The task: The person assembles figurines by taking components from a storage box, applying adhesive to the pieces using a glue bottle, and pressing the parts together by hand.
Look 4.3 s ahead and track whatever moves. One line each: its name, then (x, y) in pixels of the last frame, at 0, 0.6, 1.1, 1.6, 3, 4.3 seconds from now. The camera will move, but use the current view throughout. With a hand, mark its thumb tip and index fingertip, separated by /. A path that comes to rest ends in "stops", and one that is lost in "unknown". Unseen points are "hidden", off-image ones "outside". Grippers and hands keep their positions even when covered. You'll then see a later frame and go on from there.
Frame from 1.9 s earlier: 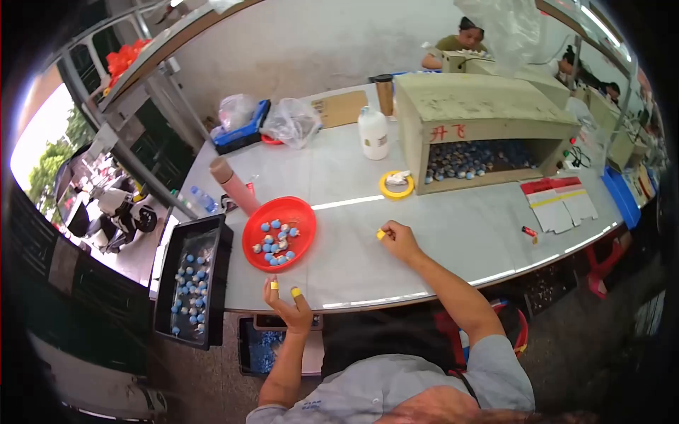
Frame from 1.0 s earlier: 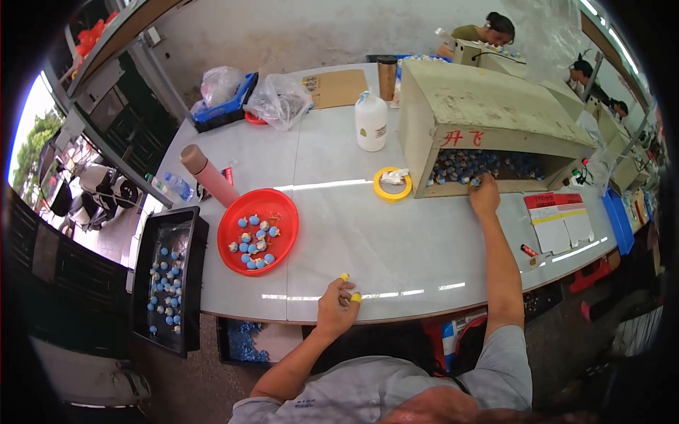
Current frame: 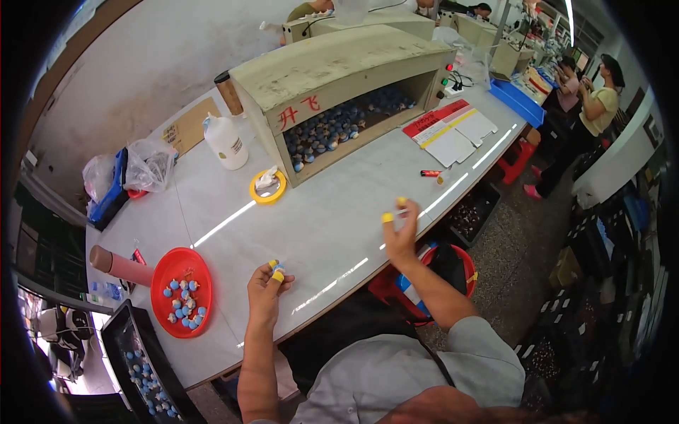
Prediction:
blue and cream figurine head: (279, 269) (297, 259) (293, 260) (295, 262) (291, 261) (284, 262)
small translucent glue bottle: (440, 178) (372, 204) (306, 258) (305, 259) (305, 267) (350, 223)
left hand: (279, 271)/(277, 262) (297, 262)/(295, 256) (290, 263)/(294, 254) (294, 265)/(298, 257) (289, 263)/(291, 257) (281, 262)/(283, 255)
right hand: (386, 216)/(402, 199) (367, 208)/(369, 197) (310, 256)/(308, 247) (310, 258)/(308, 250) (307, 267)/(306, 260) (346, 231)/(350, 214)

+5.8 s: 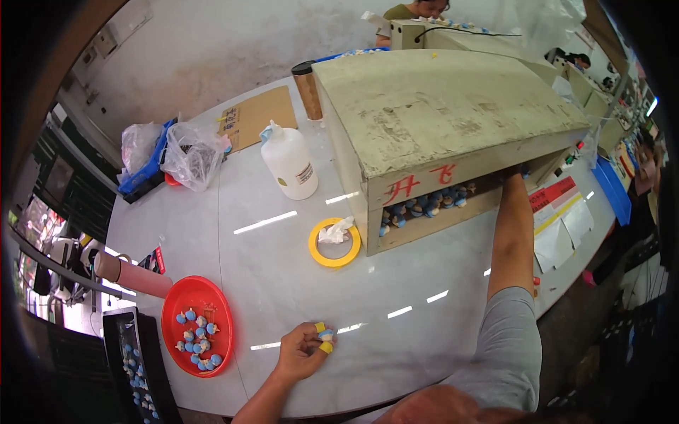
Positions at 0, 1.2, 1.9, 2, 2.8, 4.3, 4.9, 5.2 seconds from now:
blue and cream figurine head: (327, 336) (326, 321) (324, 307) (322, 307) (314, 309) (327, 312) (334, 313) (334, 314)
blue figurine cap piece: hidden hidden hidden hidden (328, 313) (318, 329) stops
left hand: (329, 342)/(325, 329) (329, 327)/(323, 314) (328, 311)/(325, 297) (325, 310)/(322, 296) (316, 310)/(313, 300) (320, 316)/(326, 305) (325, 316)/(330, 303) (327, 317)/(333, 304)
right hand: (479, 153)/(482, 141) (411, 158)/(417, 138) (459, 191)/(461, 184) (423, 216)/(422, 206) (339, 307)/(331, 286) (339, 318)/(336, 302) (347, 301)/(348, 308) (347, 301)/(348, 311)

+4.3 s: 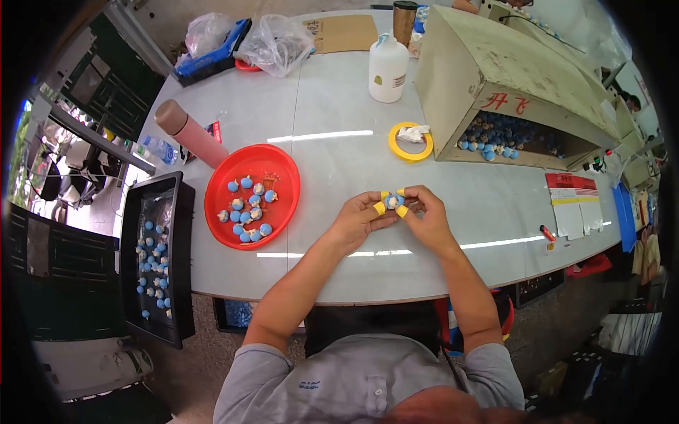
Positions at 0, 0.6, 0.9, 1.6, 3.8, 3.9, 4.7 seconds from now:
blue figurine cap piece: (400, 200) (408, 199) (406, 202) (352, 97) (339, 53) stops
right hand: (401, 209)/(403, 193) (416, 192)/(414, 200) (415, 193)/(413, 203) (374, 113)/(371, 111) (533, 153)/(538, 146) (532, 151)/(536, 145) (484, 181)/(487, 176)

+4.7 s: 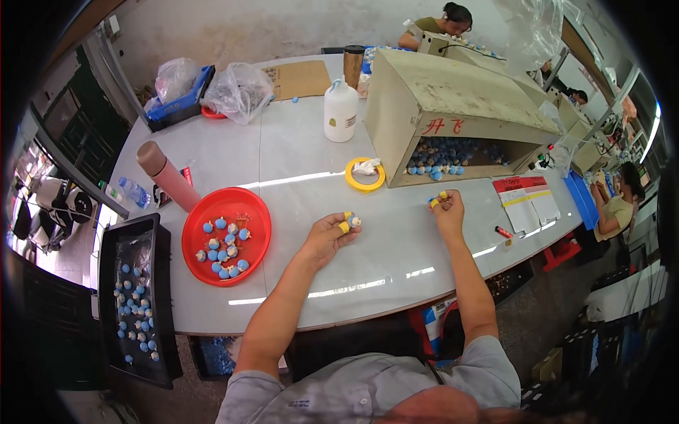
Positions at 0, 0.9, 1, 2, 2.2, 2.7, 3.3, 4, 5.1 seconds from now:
blue and cream figurine head: (354, 223) (358, 222) (358, 221) (363, 221) (364, 221) (363, 223) (362, 223) (354, 230) (353, 240)
blue figurine hair piece: (434, 200) (369, 221) (369, 223) (365, 219) (366, 219) (365, 221) (364, 221) hidden hidden
left hand: (349, 222)/(353, 216) (351, 223)/(356, 216) (352, 223)/(357, 216) (360, 224)/(361, 218) (360, 224)/(361, 218) (361, 224)/(361, 219) (361, 225)/(362, 220) (353, 223)/(357, 227) (350, 229)/(355, 234)
right hand: (435, 201)/(437, 196) (376, 225)/(375, 214) (372, 229)/(372, 218) (368, 226)/(366, 207) (370, 225)/(367, 207) (374, 222)/(368, 206) (374, 221)/(366, 209) (358, 222)/(361, 229) (358, 228)/(363, 237)

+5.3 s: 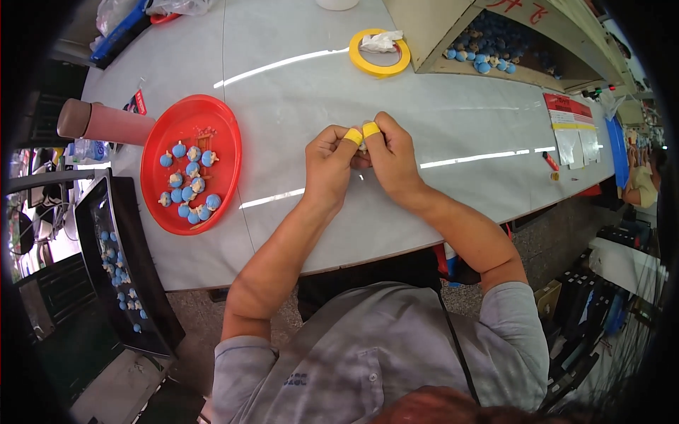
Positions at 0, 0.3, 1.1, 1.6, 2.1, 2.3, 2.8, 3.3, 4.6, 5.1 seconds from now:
blue and cream figurine head: (362, 146) (362, 145) (356, 123) (360, 132) stops
blue figurine hair piece: hidden hidden (357, 120) (361, 129) stops
left hand: (357, 128)/(364, 136) (358, 127)/(364, 137) (345, 117)/(349, 112) (353, 130)/(355, 126) (355, 137)/(357, 134) (355, 137)/(356, 134) stops
right hand: (368, 127)/(377, 140) (368, 127)/(377, 141) (365, 121)/(361, 114) (368, 130)/(362, 125) stops

